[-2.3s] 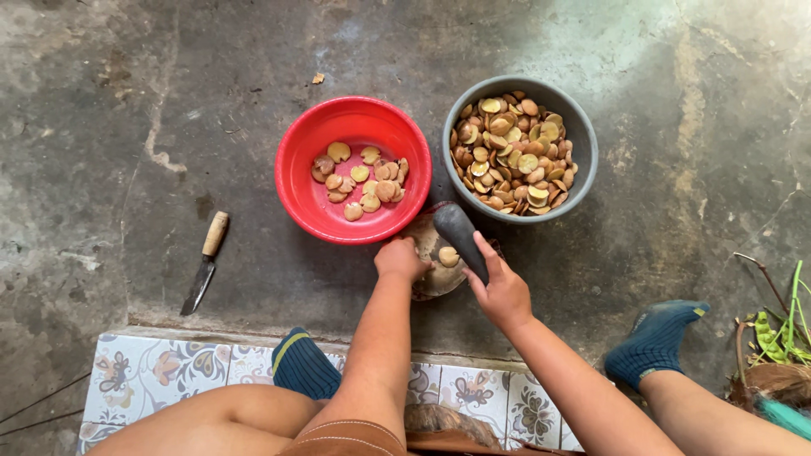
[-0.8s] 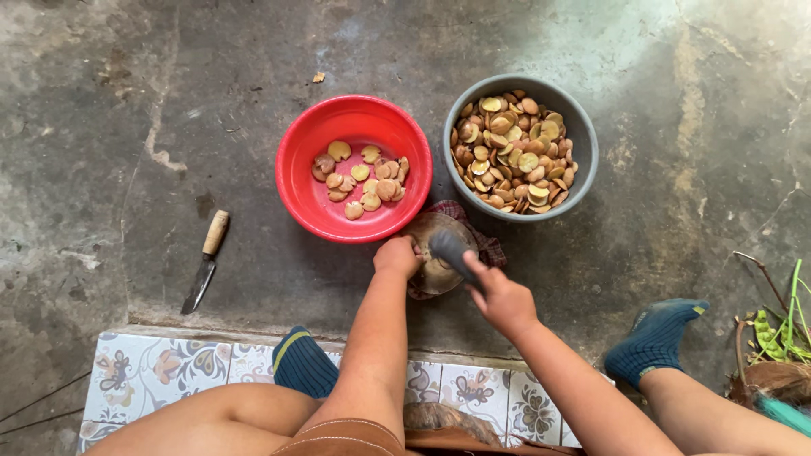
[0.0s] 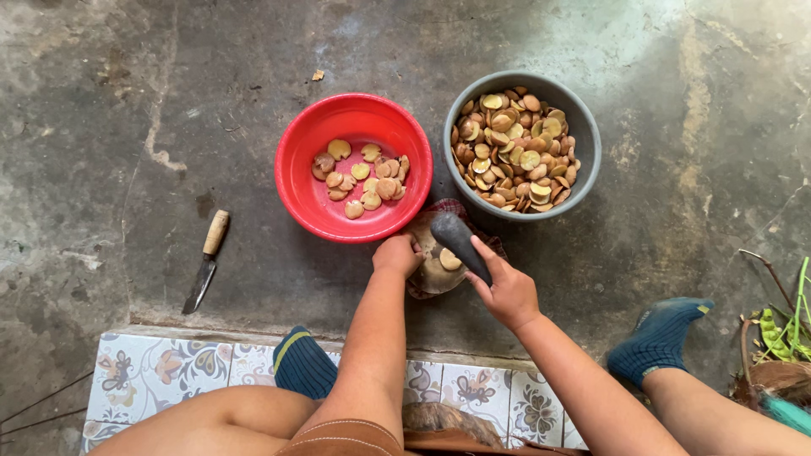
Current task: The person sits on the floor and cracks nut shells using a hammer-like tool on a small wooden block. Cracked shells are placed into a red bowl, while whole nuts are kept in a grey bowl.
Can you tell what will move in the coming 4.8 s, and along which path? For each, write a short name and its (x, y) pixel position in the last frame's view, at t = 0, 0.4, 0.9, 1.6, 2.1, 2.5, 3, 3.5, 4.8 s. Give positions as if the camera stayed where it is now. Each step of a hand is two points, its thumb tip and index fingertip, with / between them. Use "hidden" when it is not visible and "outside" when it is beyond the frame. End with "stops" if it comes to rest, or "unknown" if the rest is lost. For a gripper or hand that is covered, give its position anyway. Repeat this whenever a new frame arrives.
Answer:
dark stone pestle: (460, 244) (464, 248) (470, 254) (480, 253) hidden hidden hidden hidden (476, 249)
pale yellow nut half: (450, 260) (450, 260) (450, 260) (400, 200) (385, 186) stops
left hand: (423, 258)/(415, 253) (420, 257)/(415, 252) (438, 257)/(435, 245) (417, 204)/(406, 199) (498, 212)/(503, 200) (526, 227)/(510, 196) (526, 222)/(506, 196) (514, 218)/(507, 201) (449, 255)/(450, 258)
right hand: (468, 276)/(477, 239) (471, 275)/(478, 236) (478, 281)/(484, 243) (486, 279)/(489, 242) (494, 273)/(486, 243) (489, 276)/(490, 279) (485, 278)/(487, 281) (485, 277)/(487, 283) (482, 275)/(490, 237)

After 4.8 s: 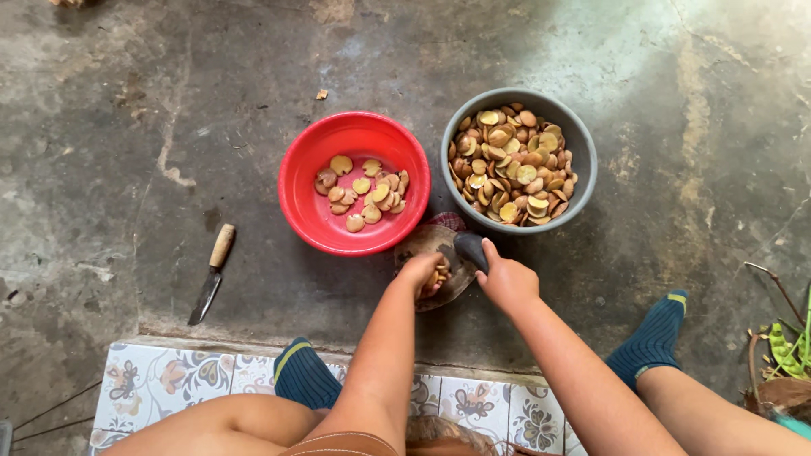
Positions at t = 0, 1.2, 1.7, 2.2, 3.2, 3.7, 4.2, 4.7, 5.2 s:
dark stone pestle: (473, 251) (456, 242) (452, 249) (449, 253) (457, 260) (453, 258) (455, 249) (462, 250) (472, 250)
left hand: (447, 257)/(449, 260) (441, 263)/(429, 255) (442, 265)/(429, 256) (443, 267)/(429, 254) (432, 261)/(420, 253) (431, 258)/(419, 248) (436, 257)/(429, 253) (432, 253)/(431, 248) (441, 253)/(434, 247)
right hand: (479, 276)/(487, 239) (463, 282)/(468, 242) (464, 289)/(465, 245) (459, 287)/(460, 243) (466, 291)/(464, 250) (462, 287)/(462, 248) (461, 276)/(467, 238) (468, 278)/(476, 241) (477, 275)/(485, 239)

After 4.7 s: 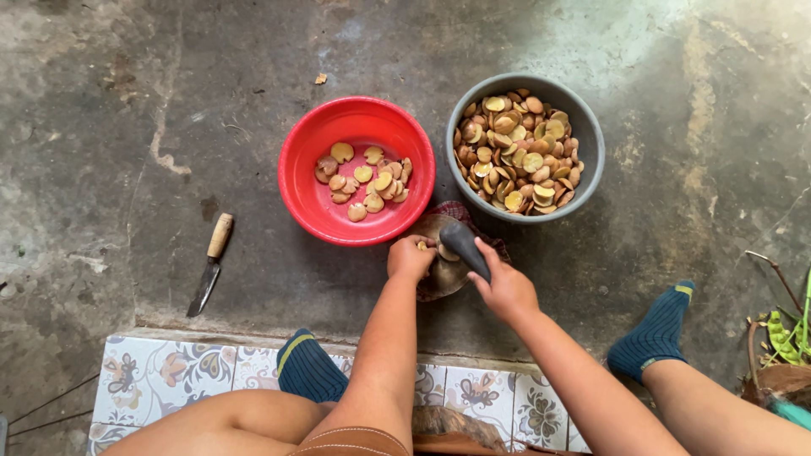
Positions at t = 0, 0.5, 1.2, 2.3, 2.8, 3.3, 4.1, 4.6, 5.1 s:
dark stone pestle: (465, 248) (475, 249) (485, 250) (486, 249) (471, 244) (457, 243) (461, 255) (467, 252) (480, 252)
pale tan nut half: (447, 252) (447, 252) (449, 258) (379, 179) stops
left hand: (433, 251)/(432, 246) (442, 251)/(435, 245) (458, 255)/(453, 253) (452, 265)/(451, 242) (444, 255)/(427, 239) (437, 262)/(432, 249) (427, 244)/(424, 245) (442, 254)/(440, 241) (452, 252)/(446, 245)
right hand: (471, 278)/(479, 240) (480, 275)/(489, 237) (490, 277)/(500, 238) (489, 277)/(502, 240) (480, 279)/(491, 240) (465, 276)/(474, 237) (467, 282)/(473, 244) (475, 279)/(481, 243) (487, 280)/(494, 241)

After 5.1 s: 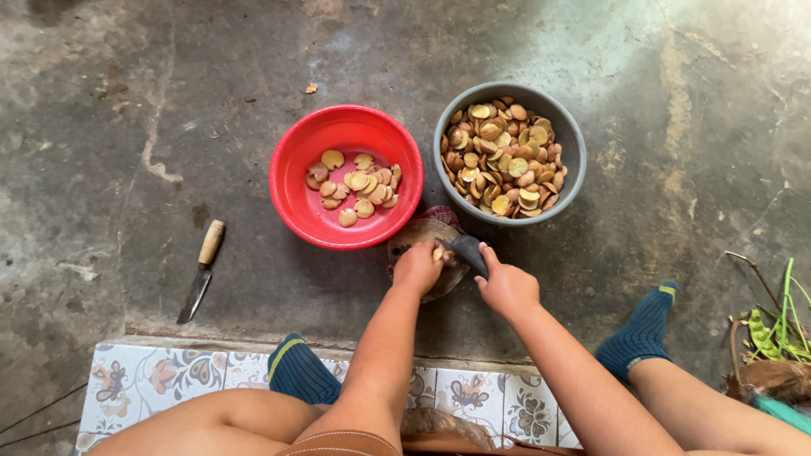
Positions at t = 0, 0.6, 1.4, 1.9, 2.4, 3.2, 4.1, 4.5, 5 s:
dark stone pestle: (470, 255) (473, 252) (453, 261) (452, 258) (452, 257) (455, 254) (475, 247) stops
tan nut half: hidden (438, 238) (385, 193) stops
brown and yellow nut half: hidden hidden hidden hidden hidden (442, 261) (447, 260) (455, 272) (458, 255)
left hand: (443, 255)/(438, 248) (444, 250)/(439, 219) (439, 269)/(424, 256) (435, 265)/(427, 255) (436, 268)/(425, 257) (421, 257)/(419, 250) (441, 264)/(435, 251) (448, 273)/(444, 261) (456, 260)/(449, 253)
right hand: (477, 281)/(484, 244) (479, 279)/(488, 242) (460, 294)/(466, 250) (459, 290)/(464, 246) (459, 287)/(465, 247) (466, 289)/(470, 252) (479, 274)/(489, 238) stops

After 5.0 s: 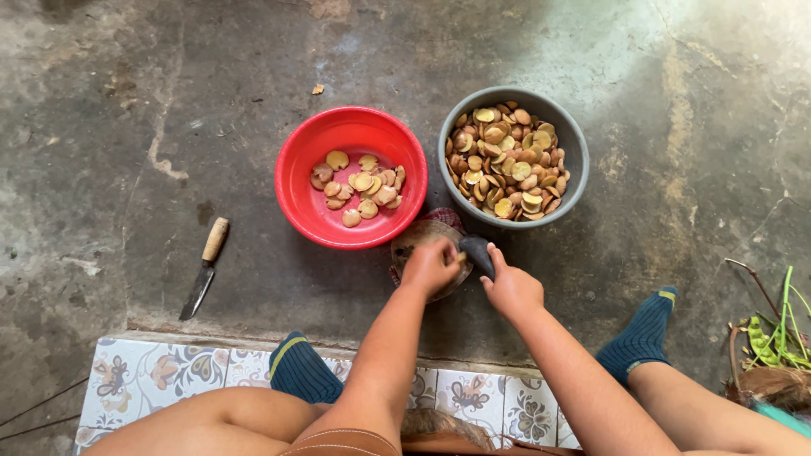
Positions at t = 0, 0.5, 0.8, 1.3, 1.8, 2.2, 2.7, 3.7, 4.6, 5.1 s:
dark stone pestle: (478, 255) (479, 254) (478, 254) (479, 255) (464, 230) (458, 238) (460, 239) (460, 236) (468, 245) (476, 257)
brown and yellow nut half: (459, 257) (316, 196) stops
left hand: (457, 261)/(450, 255) (438, 230)/(431, 216) (449, 254)/(454, 242) (420, 242)/(423, 228) (424, 246)/(421, 238) (408, 236)/(418, 241) (417, 241)/(419, 246) (414, 237)/(414, 243) (436, 262)/(435, 243) (449, 254)/(442, 247)
right hand: (483, 281)/(492, 243) (483, 280)/(493, 243) (483, 280)/(493, 244) (483, 280)/(495, 244) (467, 265)/(485, 228) (465, 270)/(475, 233) (464, 269)/(479, 232) (467, 272)/(481, 237) (475, 272)/(482, 235) (484, 283)/(489, 246)

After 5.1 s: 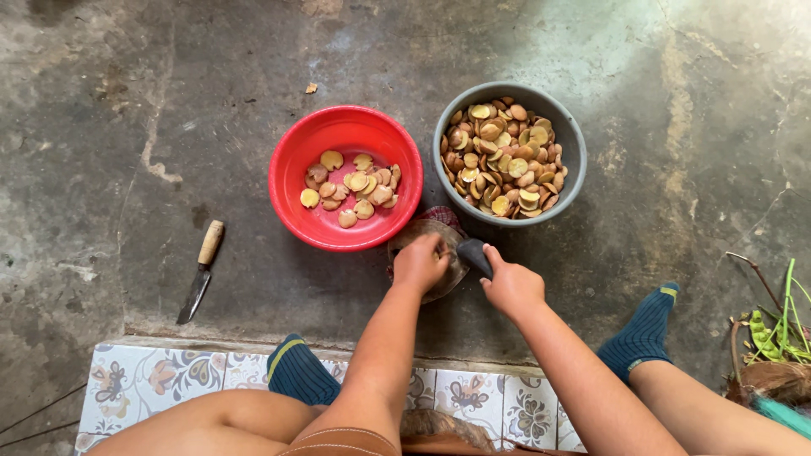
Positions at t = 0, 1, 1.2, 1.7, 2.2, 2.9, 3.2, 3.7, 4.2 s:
dark stone pestle: (475, 256) (476, 255) (475, 253) (449, 259) (450, 262) (471, 248) stops
yellowish tan nut half: hidden hidden (441, 253) hidden hidden (445, 256) (449, 260) (388, 210) (376, 207)
left hand: (447, 254)/(441, 246) (444, 257)/(460, 236) (437, 249)/(440, 227) (423, 263)/(419, 249) (417, 259)/(414, 247) (439, 267)/(438, 247) (449, 261)/(443, 254) (397, 211)/(388, 189) (441, 263)/(450, 252)
right hand: (483, 282)/(488, 245) (483, 281)/(492, 244) (479, 276)/(492, 241) (457, 291)/(457, 250) (460, 292)/(461, 252) (478, 274)/(484, 238) (479, 282)/(486, 244) stops

